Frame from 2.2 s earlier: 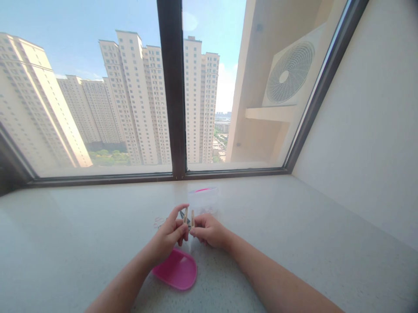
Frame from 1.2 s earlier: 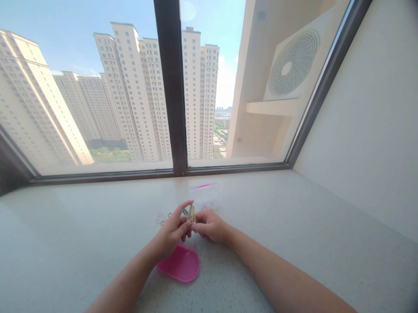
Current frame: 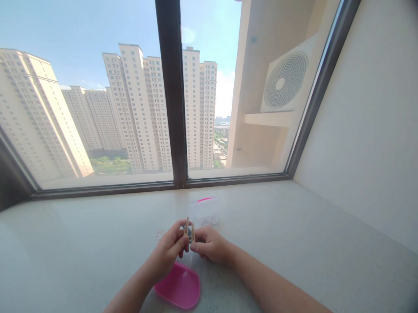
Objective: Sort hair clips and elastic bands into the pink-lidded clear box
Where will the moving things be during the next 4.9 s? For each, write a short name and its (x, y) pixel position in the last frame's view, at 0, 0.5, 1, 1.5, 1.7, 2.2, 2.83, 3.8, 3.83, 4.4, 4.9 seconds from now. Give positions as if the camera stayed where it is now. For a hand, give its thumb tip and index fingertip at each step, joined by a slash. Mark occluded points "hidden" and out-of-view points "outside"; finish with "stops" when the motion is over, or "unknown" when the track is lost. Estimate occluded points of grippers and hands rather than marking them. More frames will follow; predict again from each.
beige hair clip: (193, 233) (193, 233) (196, 224) (194, 231) (193, 232) (198, 232) hidden hidden hidden hidden hidden
left hand: (191, 235)/(193, 224) (193, 237)/(195, 232) (187, 227)/(189, 228) (193, 235)/(194, 244) (192, 237)/(192, 245) (192, 234)/(194, 242) (188, 230)/(192, 235) (189, 233)/(194, 224) (188, 231)/(192, 223) (187, 238)/(190, 228) (193, 240)/(196, 234)
right hand: (191, 248)/(190, 251) (190, 249)/(188, 251) (192, 236)/(190, 241) (191, 241)/(193, 249) (190, 246)/(190, 252) (190, 242)/(195, 243) (193, 235)/(188, 230) (208, 212)/(206, 209) (207, 213)/(206, 207) (202, 227)/(197, 211) (197, 233)/(193, 221)

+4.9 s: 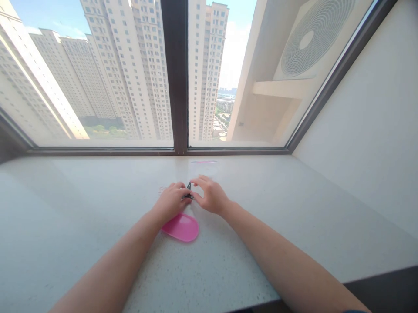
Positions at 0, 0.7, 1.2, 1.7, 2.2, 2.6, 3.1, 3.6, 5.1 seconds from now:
black snap hair clip: (188, 197) (190, 187) (185, 185) (187, 181) (189, 179) (183, 179) (191, 186) (183, 189) (181, 190)
black snap hair clip: (189, 187) (190, 194) (190, 191) (193, 195) (193, 195) (195, 198) (200, 198) (196, 196) (197, 193)
left hand: (190, 199)/(194, 195) (187, 189)/(189, 192) (179, 184)/(179, 183) (183, 185)/(181, 178) (186, 184)/(185, 190) (184, 184)/(181, 185) (190, 194)/(187, 198) (188, 196)/(188, 188) (185, 188)/(184, 188)
right hand: (195, 194)/(191, 183) (192, 190)/(191, 183) (193, 187)/(195, 186) (192, 186)/(192, 189) (192, 186)/(189, 191) (190, 193)/(186, 189) (191, 190)/(185, 184) (188, 196)/(185, 187) (191, 194)/(191, 191)

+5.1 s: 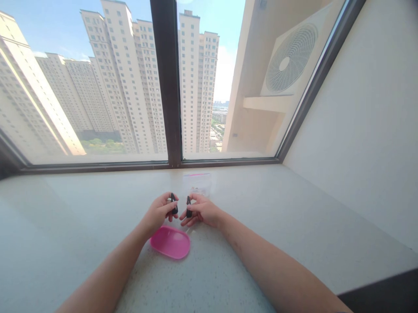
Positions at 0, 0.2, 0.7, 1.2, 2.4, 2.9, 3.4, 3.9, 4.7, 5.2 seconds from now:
left hand: (179, 202)/(178, 201) (179, 201)/(178, 200) (180, 200)/(179, 198) (181, 203)/(182, 197) (180, 208)/(184, 198) (178, 208)/(183, 198) (177, 210)/(183, 200) (177, 209)/(182, 199) (175, 210)/(183, 201) (182, 201)/(183, 202)
right hand: (185, 208)/(186, 204) (185, 207)/(185, 204) (186, 206)/(185, 204) (186, 212)/(184, 206) (189, 213)/(183, 205) (189, 214)/(185, 206) (190, 215)/(184, 207) (189, 215)/(183, 207) (187, 210)/(182, 206) (187, 208)/(182, 206)

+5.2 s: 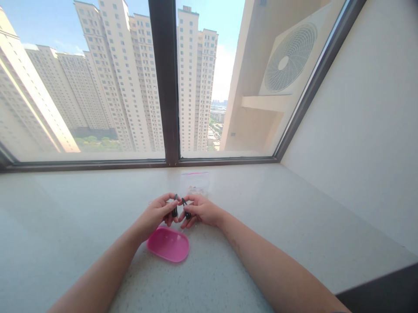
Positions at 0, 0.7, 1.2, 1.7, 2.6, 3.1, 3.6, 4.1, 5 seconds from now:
black snap hair clip: (175, 207) (174, 202) (171, 199) (168, 196) (173, 202) (174, 202) stops
left hand: (179, 201)/(180, 202) (179, 201)/(175, 200) (176, 198)/(172, 198) (173, 194)/(169, 196) (177, 196)/(174, 198) (179, 200)/(177, 198) (180, 202)/(179, 200) stops

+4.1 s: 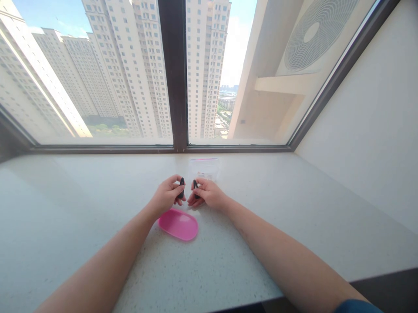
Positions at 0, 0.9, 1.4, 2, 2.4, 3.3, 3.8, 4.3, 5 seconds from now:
left hand: (188, 186)/(185, 186) (189, 186)/(187, 186) (189, 189)/(187, 188) (188, 188)/(185, 189) (189, 185)/(183, 186) (185, 181)/(185, 188) stops
right hand: (191, 191)/(193, 190) (190, 190)/(192, 189) (192, 189)/(193, 189) (191, 193)/(188, 191) (192, 190)/(188, 191) (193, 188)/(190, 194) (198, 180)/(195, 191) (194, 187)/(187, 189) (199, 180)/(194, 188)

